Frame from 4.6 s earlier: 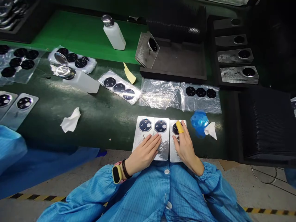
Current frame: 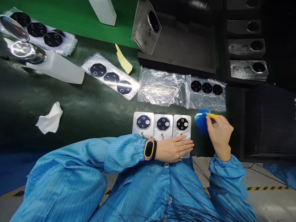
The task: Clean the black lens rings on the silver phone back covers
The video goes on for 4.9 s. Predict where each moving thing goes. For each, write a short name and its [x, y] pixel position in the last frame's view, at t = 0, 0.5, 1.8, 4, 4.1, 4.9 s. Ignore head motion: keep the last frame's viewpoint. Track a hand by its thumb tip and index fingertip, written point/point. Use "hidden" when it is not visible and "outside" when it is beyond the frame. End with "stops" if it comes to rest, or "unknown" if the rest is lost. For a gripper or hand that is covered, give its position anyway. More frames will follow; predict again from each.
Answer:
blue protective lens film: [163, 123] [163, 123] [162, 125] [166, 136] [176, 134] hidden
right hand: [207, 115]/[206, 121] [162, 115]/[160, 120] [166, 116]/[163, 120] [173, 134]/[171, 141] [182, 129]/[180, 134] [167, 117]/[168, 120]

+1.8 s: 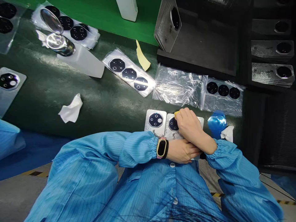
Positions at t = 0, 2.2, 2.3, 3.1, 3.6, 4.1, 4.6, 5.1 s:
blue protective lens film: [174, 124] [179, 136] [190, 135] hidden hidden hidden hidden hidden
right hand: [181, 115]/[176, 120] [187, 135]/[184, 142] [198, 131]/[194, 136] [181, 116]/[181, 120] [178, 116]/[177, 118] [165, 114]/[164, 116] [159, 111]/[158, 114] [157, 113]/[157, 113]

